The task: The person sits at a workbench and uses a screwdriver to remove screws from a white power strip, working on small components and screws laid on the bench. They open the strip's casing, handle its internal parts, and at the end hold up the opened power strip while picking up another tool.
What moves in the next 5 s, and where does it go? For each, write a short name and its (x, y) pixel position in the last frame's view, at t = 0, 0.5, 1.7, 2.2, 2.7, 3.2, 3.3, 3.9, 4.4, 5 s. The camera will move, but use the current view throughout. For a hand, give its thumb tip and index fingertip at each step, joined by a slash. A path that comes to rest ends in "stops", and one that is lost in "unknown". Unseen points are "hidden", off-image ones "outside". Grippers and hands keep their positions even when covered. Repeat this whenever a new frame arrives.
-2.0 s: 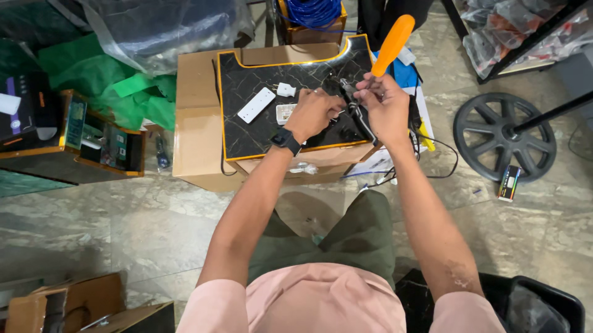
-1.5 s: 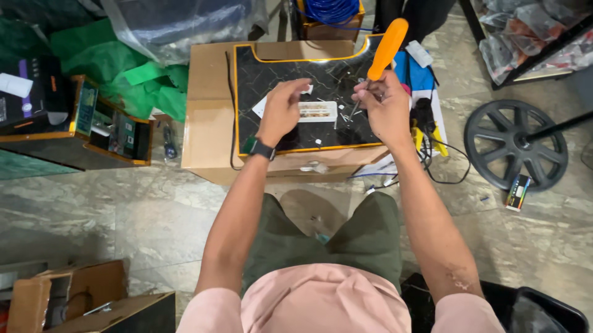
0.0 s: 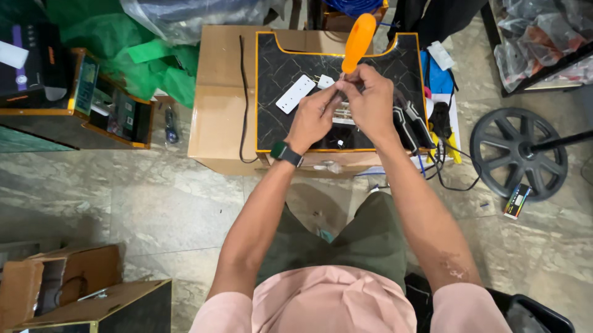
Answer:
orange-handled screwdriver: (350, 63) (348, 62) (336, 51) (347, 57) (361, 66) (354, 58) (350, 53) (392, 49) (443, 61) (411, 61)
opened white power strip body: (339, 113) (337, 114) (335, 113) (337, 111) (338, 112) (338, 110) (337, 109) (334, 109) (324, 108) (335, 109)
left hand: (335, 101)/(338, 83) (335, 98)/(338, 90) (337, 97)/(328, 96) (338, 95)/(336, 90) (340, 98)/(338, 90) (338, 99)/(336, 85) (333, 98)/(336, 82) (329, 93)/(335, 84) (364, 108)/(373, 101) (317, 95)/(331, 85)
right hand: (340, 81)/(346, 74) (346, 30)/(365, 13) (328, 57)/(346, 17) (338, 71)/(346, 46) (334, 76)/(343, 56) (336, 80)/(339, 67) (338, 78)/(340, 63) (362, 72)/(363, 59) (408, 79)/(412, 67) (377, 80)/(381, 74)

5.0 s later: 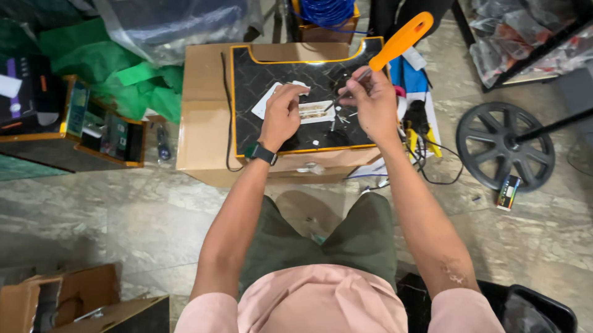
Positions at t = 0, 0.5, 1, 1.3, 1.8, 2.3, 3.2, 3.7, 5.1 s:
orange-handled screwdriver: (379, 62) (339, 70) (328, 69) (332, 70) (317, 71) (316, 70) (317, 78) (318, 72) (323, 70)
left hand: (295, 100)/(307, 90) (302, 114)/(309, 106) (307, 111)/(312, 97) (318, 105)/(322, 101) (318, 110)/(320, 108) (317, 109)/(320, 102) (304, 109)/(311, 94) (312, 111)/(313, 101) (313, 109)/(314, 102)
right hand: (350, 82)/(353, 76) (322, 91)/(322, 85) (313, 94)/(319, 90) (318, 78)/(331, 53) (320, 42)/(325, 27) (321, 52)/(322, 14) (309, 99)/(308, 69) (310, 95)/(312, 89) (315, 93)/(313, 81)

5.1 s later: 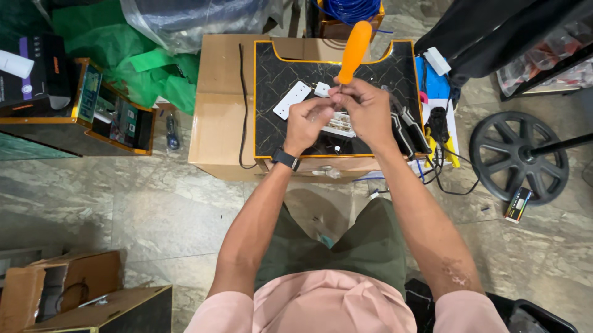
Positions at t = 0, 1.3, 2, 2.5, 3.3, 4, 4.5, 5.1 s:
orange-handled screwdriver: (347, 72) (426, 55) (379, 92) (387, 71) (368, 79) (337, 79) stops
opened white power strip body: (337, 123) (335, 125) (325, 122) (333, 110) (313, 90) (306, 97) (307, 101) (310, 100)
left hand: (332, 111)/(334, 103) (353, 113)/(354, 108) (341, 106)/(344, 94) (323, 124)/(328, 101) (314, 108)/(300, 87) (299, 103)/(293, 90) (298, 103)/(295, 90) (303, 103)/(293, 84)
right hand: (336, 95)/(336, 83) (397, 77)/(405, 60) (377, 112)/(380, 102) (386, 94)/(388, 85) (372, 80)/(368, 74) (354, 109)/(356, 101) (363, 144)/(359, 140) (380, 132)/(385, 124)

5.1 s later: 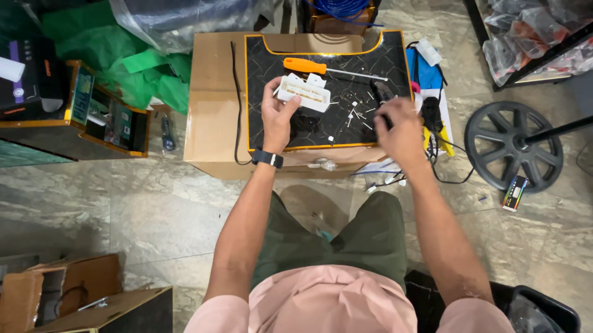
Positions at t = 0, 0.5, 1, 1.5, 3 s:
opened white power strip body: (304, 93) (301, 90) (304, 78) (307, 67) (300, 65)
black and grey pliers: (383, 104) (391, 108) (379, 127) (345, 136) (338, 131)
left hand: (297, 97)/(286, 78) (289, 87)/(300, 67) (290, 69)/(311, 63) (297, 61)/(314, 47) (274, 54)/(308, 50)
right hand: (374, 124)/(379, 115) (391, 125)/(401, 114) (373, 131)/(369, 132) (350, 145)/(346, 142) (336, 147)/(334, 145)

